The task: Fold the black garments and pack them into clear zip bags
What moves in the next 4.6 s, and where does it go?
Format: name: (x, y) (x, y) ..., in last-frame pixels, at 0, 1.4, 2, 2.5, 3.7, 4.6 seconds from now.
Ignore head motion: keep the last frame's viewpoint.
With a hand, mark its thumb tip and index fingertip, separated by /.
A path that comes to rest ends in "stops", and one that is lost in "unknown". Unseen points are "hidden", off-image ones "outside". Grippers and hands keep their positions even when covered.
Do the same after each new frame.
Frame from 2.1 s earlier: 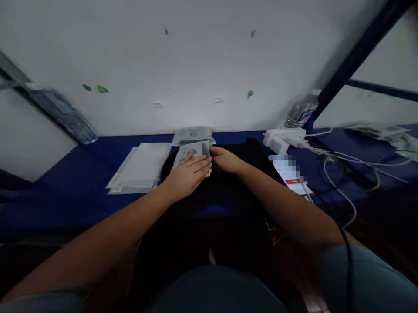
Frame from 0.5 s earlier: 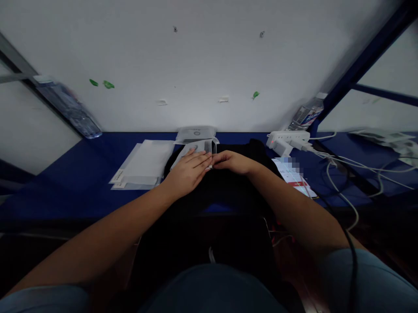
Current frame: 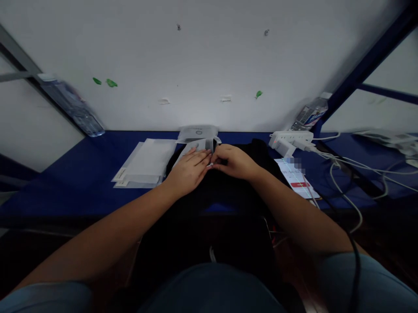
left hand: (209, 167)/(216, 158) (205, 157)/(207, 152) (200, 163)/(208, 155) (197, 162)/(203, 149) (204, 159)/(208, 146) (206, 156)/(209, 145)
right hand: (210, 167)/(213, 166) (209, 157)/(211, 160) (210, 159)/(215, 162) (207, 163)/(211, 165) (218, 156)/(219, 159) (218, 152)/(218, 150)

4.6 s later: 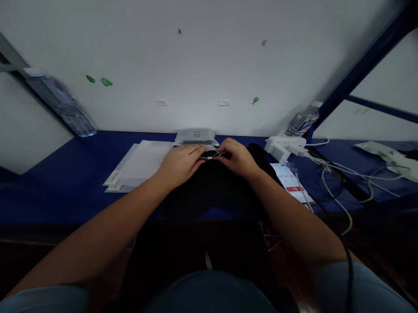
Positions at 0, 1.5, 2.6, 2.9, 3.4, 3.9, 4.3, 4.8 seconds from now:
left hand: (204, 159)/(207, 148) (208, 165)/(210, 165) (210, 166)/(208, 167) (208, 165)/(207, 166) (206, 164)/(206, 166) (212, 166)/(215, 161) (210, 165)/(212, 163) (210, 164)/(211, 164)
right hand: (216, 156)/(217, 154) (221, 165)/(215, 158) (219, 164)/(218, 158) (212, 165)/(211, 166) (219, 161)/(219, 165) (219, 160)/(219, 164) (215, 164)/(215, 168) (218, 165)/(219, 167)

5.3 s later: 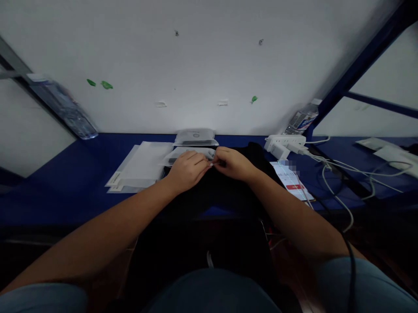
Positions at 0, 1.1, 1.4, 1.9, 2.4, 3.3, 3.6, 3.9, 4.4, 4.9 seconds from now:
left hand: (210, 166)/(208, 167) (208, 166)/(207, 168) (205, 166)/(206, 167) (203, 167)/(206, 168) (204, 167)/(207, 168) (206, 165)/(208, 164) (207, 164)/(207, 165) (206, 162)/(206, 164) stops
right hand: (217, 164)/(215, 166) (217, 165)/(215, 167) (218, 167)/(215, 168) (217, 168)/(213, 170) (214, 167)/(216, 172) (212, 164)/(215, 167) (210, 166)/(211, 166) (209, 162)/(210, 164) (208, 162)/(210, 162) (213, 160)/(215, 162)

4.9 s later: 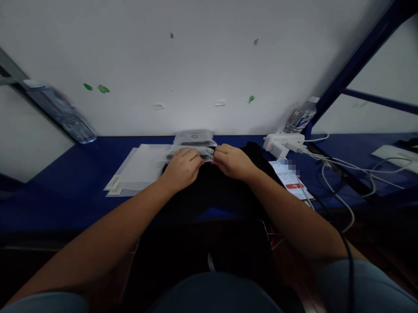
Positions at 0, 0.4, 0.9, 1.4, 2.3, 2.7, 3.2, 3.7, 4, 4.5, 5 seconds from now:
clear zip bag with folded black garment: (189, 155) (191, 154) (197, 152) (217, 133) (223, 133) stops
black garment: (210, 186) (210, 186) (210, 186) (210, 186) (210, 186) (212, 177) (213, 179) (217, 182) (216, 181) (215, 179) (218, 176)
left hand: (203, 160)/(201, 166) (202, 164)/(206, 157) (190, 160)/(197, 149) (203, 138)/(216, 126) (206, 171)/(211, 161) (200, 182)/(202, 167) (193, 196)/(205, 189) (173, 186)/(186, 177) (169, 200)/(188, 186) (164, 185)/(182, 173) (157, 200)/(174, 192)
right hand: (212, 161)/(214, 162) (218, 161)/(221, 162) (221, 168)/(221, 157) (222, 170)/(220, 157) (221, 171)/(220, 157) (223, 186)/(220, 169) (237, 198)/(223, 184) (265, 194)/(248, 182) (268, 210)/(246, 193) (261, 201)/(250, 193) (266, 187)/(262, 186)

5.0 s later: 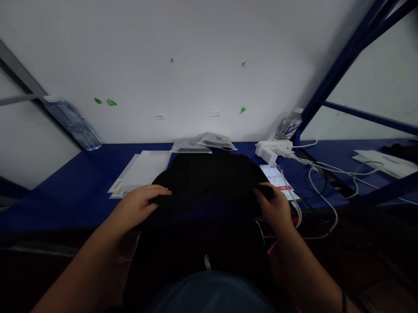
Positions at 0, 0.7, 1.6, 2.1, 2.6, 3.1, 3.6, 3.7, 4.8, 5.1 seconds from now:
black garment: (212, 180) (209, 173) (211, 175) (215, 176) (215, 177) (198, 176) (199, 177) (199, 176) (209, 173) (209, 174)
left hand: (156, 202)/(172, 194) (177, 164)/(176, 159) (187, 192)/(193, 179) (187, 184)/(194, 175) (186, 181)/(192, 171) (186, 181)/(192, 173) (188, 182)/(192, 171) (188, 183)/(193, 171) (178, 178)/(189, 168) (172, 180)/(186, 169)
right hand: (254, 189)/(252, 189) (237, 157)/(240, 150) (241, 183)/(230, 175) (255, 180)/(250, 169) (250, 175)/(249, 168) (212, 186)/(207, 178) (209, 181)/(207, 167) (208, 185)/(205, 172) (241, 166)/(245, 160) (235, 169)/(249, 156)

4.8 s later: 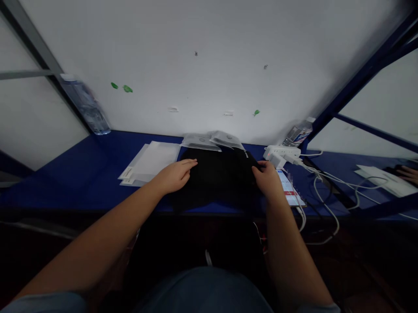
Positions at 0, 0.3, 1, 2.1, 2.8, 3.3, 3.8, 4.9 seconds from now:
black garment: (219, 170) (218, 171) (197, 168) (198, 168) (196, 169) (196, 169) (196, 168) (221, 168)
empty clear zip bag: (157, 160) (157, 160) (157, 160) (157, 160) (155, 159) (155, 158) (155, 158) (188, 159)
left hand: (189, 171)/(199, 163) (182, 173)/(195, 164) (175, 157)/(183, 150) (182, 164)/(186, 155) (176, 167)/(171, 166) (175, 167)/(170, 167) (170, 165)/(169, 168) (202, 172)/(202, 172)
right hand: (251, 167)/(254, 162) (245, 169)/(259, 158) (182, 188)/(186, 183) (195, 194)/(193, 171) (200, 186)/(198, 176) (205, 185)/(197, 178) (201, 185)/(197, 177) (224, 178)/(222, 170)

